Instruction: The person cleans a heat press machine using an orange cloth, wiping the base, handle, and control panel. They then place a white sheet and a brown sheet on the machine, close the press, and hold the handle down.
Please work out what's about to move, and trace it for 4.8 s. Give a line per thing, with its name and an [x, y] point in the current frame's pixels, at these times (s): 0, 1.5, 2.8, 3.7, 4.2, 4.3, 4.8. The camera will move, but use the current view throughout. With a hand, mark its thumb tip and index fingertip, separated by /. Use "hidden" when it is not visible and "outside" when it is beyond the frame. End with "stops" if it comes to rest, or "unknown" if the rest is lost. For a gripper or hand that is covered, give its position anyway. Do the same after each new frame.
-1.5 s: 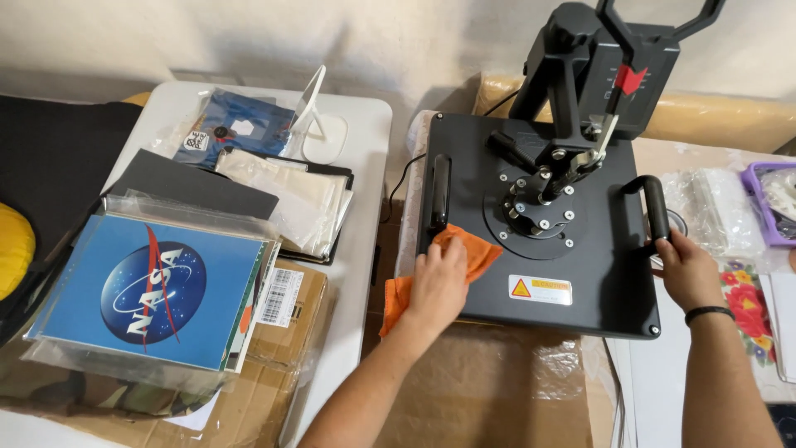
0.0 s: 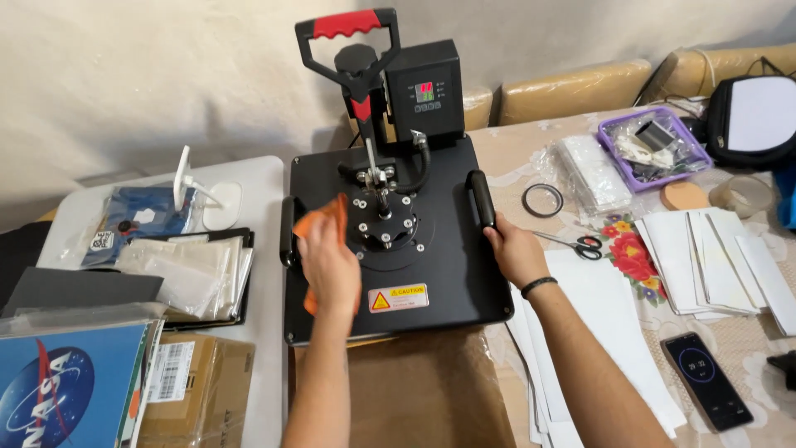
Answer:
orange cloth: [321, 236] [386, 204] [440, 236] [448, 215] [459, 275] [384, 303] [366, 328]
left hand: [343, 247]/[335, 219] [316, 370]/[370, 370] [345, 378]/[380, 378] [288, 254]/[278, 240] [283, 251]/[274, 238] [284, 250]/[276, 238] [286, 247]/[278, 233]
right hand: [487, 227]/[494, 214] [415, 210]/[391, 206] [451, 275]/[426, 246] [447, 242]/[436, 216] [464, 316]/[460, 280] [390, 354]/[388, 317] [355, 374]/[359, 358]

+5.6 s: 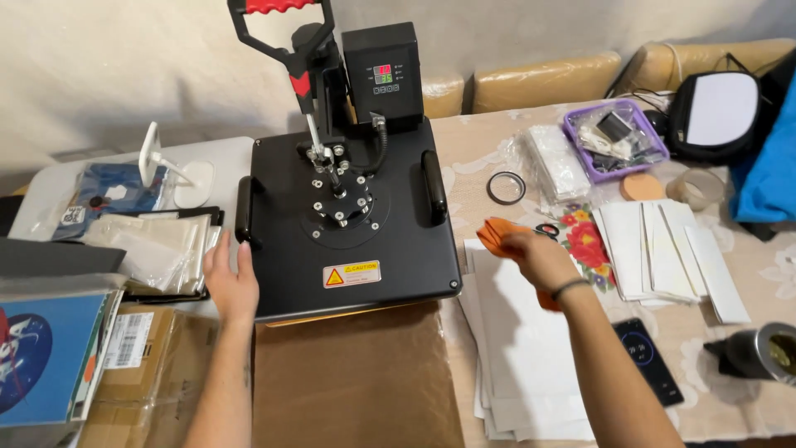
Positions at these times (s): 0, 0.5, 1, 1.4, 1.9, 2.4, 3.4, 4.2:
orange cloth: [510, 244] [499, 170] [499, 170] [499, 170] [499, 170] [499, 170] hidden [587, 231]
black heat press upper platen: [347, 214] [347, 214] [347, 214] [352, 210] [351, 209] [366, 209] [431, 172] [443, 147]
left hand: [242, 245]/[226, 232] [267, 407]/[271, 398] [244, 237]/[226, 227] [254, 217]/[243, 212] [253, 221]/[241, 217] [273, 226]/[258, 223] [376, 230]/[362, 222] [429, 209]/[427, 215]
right hand: [513, 256]/[500, 246] [468, 179]/[466, 178] [429, 206]/[429, 170] [431, 209]/[432, 171] [431, 209]/[430, 169] [448, 193]/[442, 154] [510, 217]/[513, 204] [615, 240]/[611, 230]

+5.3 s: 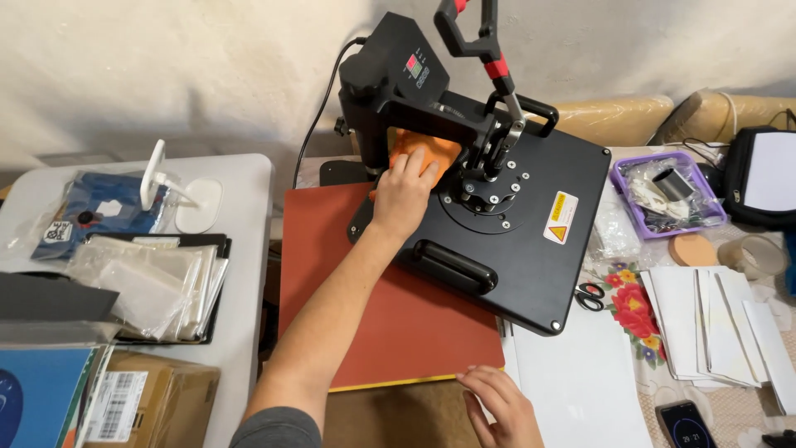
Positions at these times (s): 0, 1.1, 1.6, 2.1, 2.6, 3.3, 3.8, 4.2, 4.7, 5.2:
orange cloth: [420, 154] [431, 206] [427, 204] [238, 230] [400, 163] [326, 60] [353, 130] [525, 426] [607, 418] [616, 247]
left hand: [414, 180]/[432, 164] [399, 231]/[426, 206] [412, 223]/[441, 201] [293, 208]/[295, 209] [375, 187]/[402, 165] [335, 136]/[341, 94] [342, 177]/[349, 152] outside/[516, 428] outside outside
right hand: [467, 393]/[457, 380] [476, 380]/[468, 368] [468, 390]/[461, 377] [470, 400]/[463, 387] [467, 399]/[460, 382] [470, 386]/[461, 372] [477, 398]/[471, 376] [509, 406]/[497, 377] [619, 408]/[610, 392] [639, 311]/[662, 302]

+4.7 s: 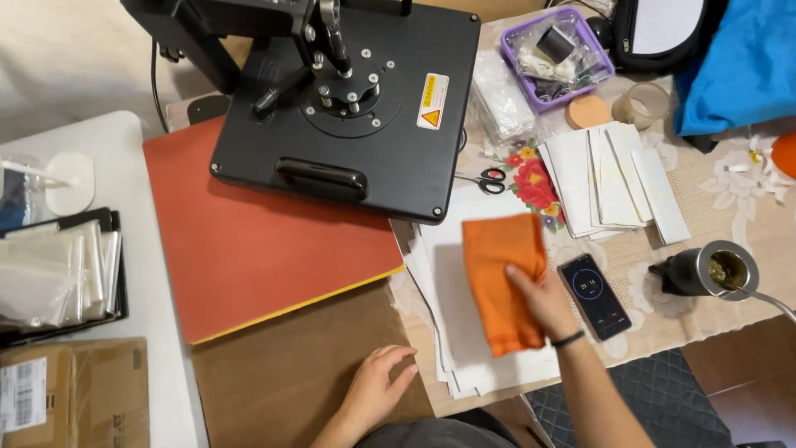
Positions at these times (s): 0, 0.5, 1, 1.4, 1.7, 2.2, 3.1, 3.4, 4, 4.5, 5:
orange cloth: [506, 281] [507, 121] stops
white paper sheet: [466, 292] [466, 292] [492, 279] [488, 288] [497, 302] [518, 312] [351, 306] [215, 324] [232, 262] [264, 232] [265, 227]
left hand: [415, 366]/[416, 353] [432, 364]/[436, 357] [448, 329]/[432, 314] [447, 324]/[432, 317] [451, 335]/[447, 330] [448, 364]/[453, 354] [227, 425]/[221, 420] [159, 438]/[178, 425] [193, 376]/[210, 367] [195, 343]/[220, 327] outside/[86, 403]
right hand: [508, 268]/[504, 258] [528, 177]/[553, 165] [521, 288]/[540, 264] [516, 292]/[537, 272] [541, 306]/[545, 297] [573, 339]/[566, 315] [395, 320]/[389, 305] [273, 295]/[274, 287] [288, 253]/[291, 249] [320, 228]/[336, 219] [177, 416]/[172, 394]

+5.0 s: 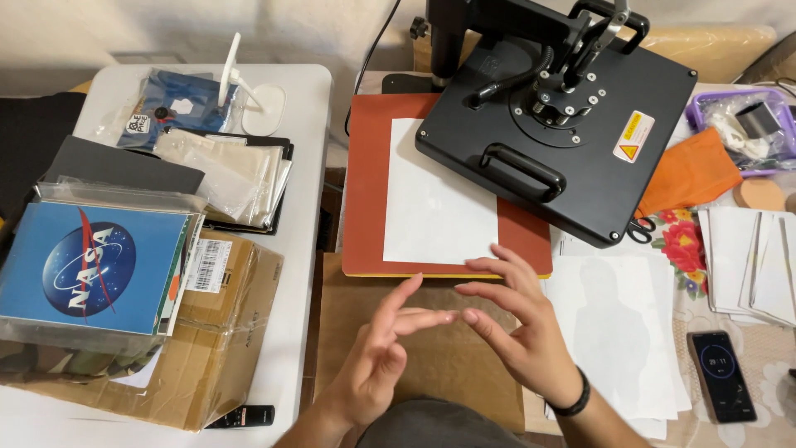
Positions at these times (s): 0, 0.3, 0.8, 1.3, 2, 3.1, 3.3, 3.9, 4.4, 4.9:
left hand: [396, 347]/[418, 275] [402, 369]/[417, 285] [398, 264]/[384, 239] [401, 270]/[387, 250] [384, 261]/[386, 256] [533, 283]/[534, 277] [534, 289]/[536, 285] [525, 278]/[520, 279] [519, 272]/[512, 273] [388, 318]/[387, 310]
right hand: [466, 313]/[457, 295] [458, 331]/[450, 330] [595, 416]/[613, 431] [494, 301]/[491, 272] [496, 259]/[494, 254] [616, 254]/[614, 249] [775, 183]/[779, 187] [749, 165]/[749, 170] [747, 165]/[745, 176] [568, 311]/[563, 297]

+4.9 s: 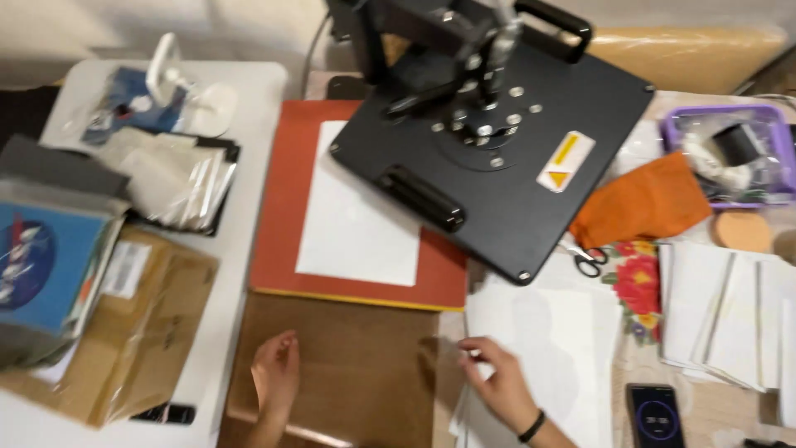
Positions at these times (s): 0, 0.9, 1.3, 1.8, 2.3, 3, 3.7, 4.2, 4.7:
glossy brown sheet: [336, 367] [311, 383] [295, 396] [323, 329] [275, 323] [175, 357] [134, 349] [188, 335] [266, 281]
left hand: [293, 343]/[294, 333] [226, 376]/[221, 373] [181, 367]/[183, 358] [218, 301]/[216, 293] [192, 328]/[175, 309] [93, 289]/[104, 287] outside [96, 245]/[100, 233] [177, 216]/[182, 210]
right hand: [471, 359]/[469, 342] [414, 386]/[425, 383] [441, 398]/[449, 392] [447, 311]/[449, 315] [380, 344]/[375, 337] [387, 391]/[387, 371] [417, 354]/[424, 330] [316, 382]/[320, 375] [381, 375]/[389, 363]

